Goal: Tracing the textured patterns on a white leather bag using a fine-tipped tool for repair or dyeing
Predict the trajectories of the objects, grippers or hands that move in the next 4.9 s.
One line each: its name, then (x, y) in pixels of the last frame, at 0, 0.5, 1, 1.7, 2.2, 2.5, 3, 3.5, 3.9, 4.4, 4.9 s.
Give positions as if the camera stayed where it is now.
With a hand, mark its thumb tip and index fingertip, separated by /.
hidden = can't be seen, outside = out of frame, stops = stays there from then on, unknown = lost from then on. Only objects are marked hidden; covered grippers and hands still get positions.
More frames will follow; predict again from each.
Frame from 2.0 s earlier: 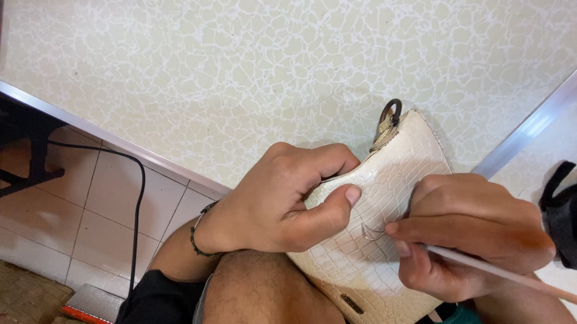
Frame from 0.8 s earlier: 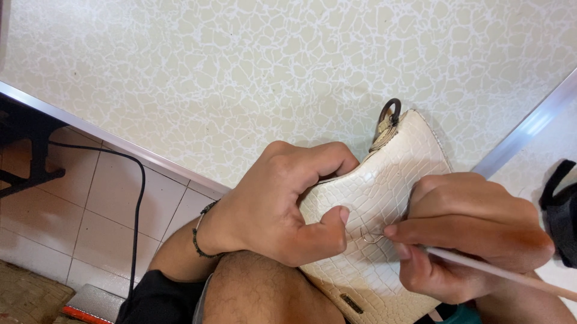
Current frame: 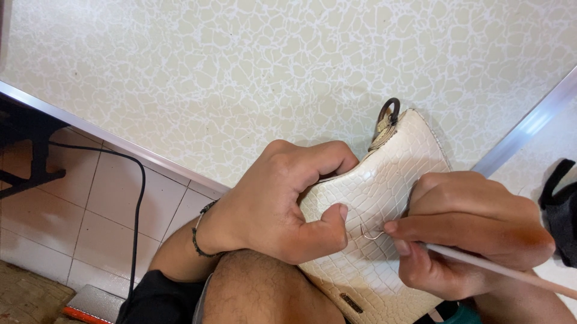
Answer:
white-handled hook tool: (469, 259) (469, 258) (499, 245) (452, 280) (451, 283) (452, 281) (452, 281) (452, 281) (477, 258) (468, 258) (467, 257)
left hand: (339, 212)/(342, 194) (340, 213)/(342, 195) (352, 202)/(342, 195) (331, 189)/(339, 195) (331, 190)/(339, 195) (329, 190)/(338, 195) (330, 190)/(340, 194) (331, 189)/(341, 194) (340, 196)/(341, 195) stops
right hand: (395, 235)/(386, 234) (396, 231)/(386, 233) (433, 223)/(425, 216) (380, 259)/(377, 242) (377, 261)/(373, 246) (375, 255)/(373, 240) (375, 256)/(374, 241) (375, 253)/(374, 240) (405, 231)/(399, 230) (395, 229)/(390, 230) (394, 230)/(387, 226)

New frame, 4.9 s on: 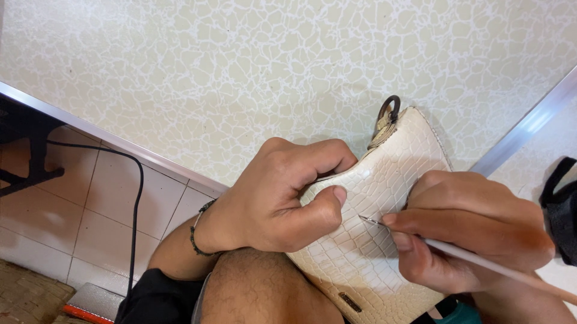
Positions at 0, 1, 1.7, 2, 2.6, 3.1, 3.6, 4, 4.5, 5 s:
white-handled hook tool: (467, 257) (470, 253) (469, 254) (469, 253) (469, 253) (471, 253) (490, 234) (503, 209) (492, 209) (469, 211)
white crocodile-pattern leather bag: (380, 217) (379, 218) (379, 217) (379, 217) (380, 217) (379, 217) (365, 235) (374, 235) (383, 235) (378, 234)
left hand: (336, 194)/(341, 194) (336, 194)/(341, 194) (337, 193)/(340, 195) (335, 193)/(340, 193) (336, 192)/(339, 195) (334, 193)/(339, 194) (337, 191)/(325, 196) (343, 208)/(346, 215) (335, 198)/(344, 197) (331, 199)/(344, 197)
right hand: (394, 230)/(386, 226) (396, 223)/(388, 225) (395, 222)/(387, 228) (394, 223)/(390, 230) (397, 226)/(391, 229) (397, 223)/(392, 230) (432, 230)/(419, 225) (438, 224)/(465, 196) (411, 218)/(405, 214) (410, 225)/(427, 209)

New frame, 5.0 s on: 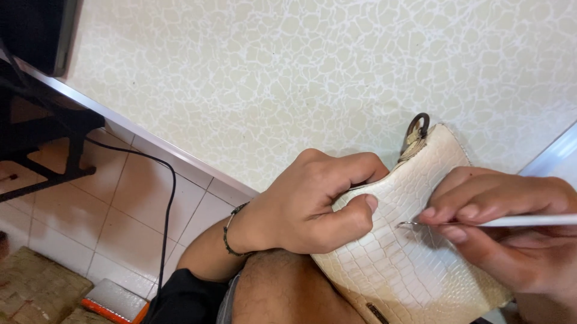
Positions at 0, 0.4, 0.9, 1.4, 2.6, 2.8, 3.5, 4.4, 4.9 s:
left hand: (367, 201)/(380, 201) (368, 202)/(380, 201) (368, 201)/(379, 201) (368, 200)/(381, 199) (370, 200)/(382, 198) (371, 201)/(381, 198) (370, 200)/(380, 201) (370, 200)/(379, 200) (346, 174)/(350, 143)
right hand: (443, 232)/(462, 216) (441, 225)/(493, 230) (444, 230)/(492, 239) (444, 225)/(489, 224) (449, 227)/(479, 238) (447, 226)/(481, 239) (448, 223)/(478, 239) (451, 227)/(488, 227) (451, 223)/(489, 223)

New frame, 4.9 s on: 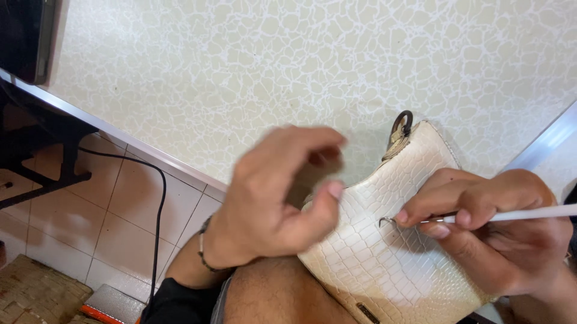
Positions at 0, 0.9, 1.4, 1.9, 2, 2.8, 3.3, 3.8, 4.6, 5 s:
white-handled hook tool: (494, 216) (494, 214) (487, 206) (484, 203) (483, 204) (485, 212) stops
left hand: (327, 175)/(331, 144) (340, 169)/(350, 162) (347, 189)/(345, 198) (353, 193)/(359, 191) (363, 199)/(358, 192) (370, 198)/(346, 197) stops
right hand: (434, 221)/(469, 220) (440, 228)/(485, 212) (445, 217)/(494, 193) (433, 216)/(492, 201) (433, 215)/(488, 201) (425, 217)/(470, 211) (426, 217)/(473, 211) stops

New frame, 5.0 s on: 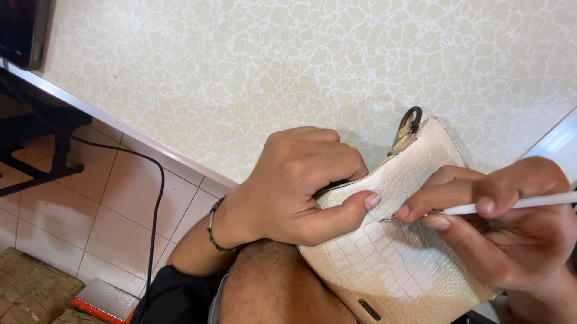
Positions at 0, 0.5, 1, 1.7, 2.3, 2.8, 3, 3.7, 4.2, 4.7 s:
right hand: (435, 214)/(481, 204) (436, 212)/(476, 201) (432, 212)/(481, 203) (434, 213)/(482, 203) (434, 213)/(480, 203) (439, 220)/(492, 201) (453, 227)/(494, 209) (452, 224)/(492, 221) stops

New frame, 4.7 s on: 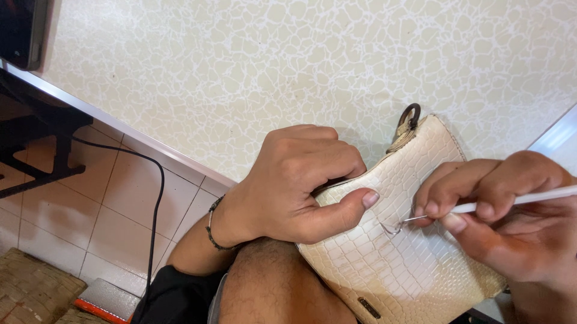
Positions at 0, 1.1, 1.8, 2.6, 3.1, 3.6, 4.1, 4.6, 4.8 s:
white-handled hook tool: (490, 203) (492, 204) (490, 202) (491, 202) (490, 208) (495, 218) (490, 215) stops
right hand: (451, 220)/(488, 216) (451, 219)/(491, 217) (452, 219)/(490, 216) (448, 217)/(490, 215) (445, 219)/(436, 197) (448, 222)/(428, 211) (445, 219)/(424, 207) (449, 214)/(430, 204) (448, 214)/(429, 205)

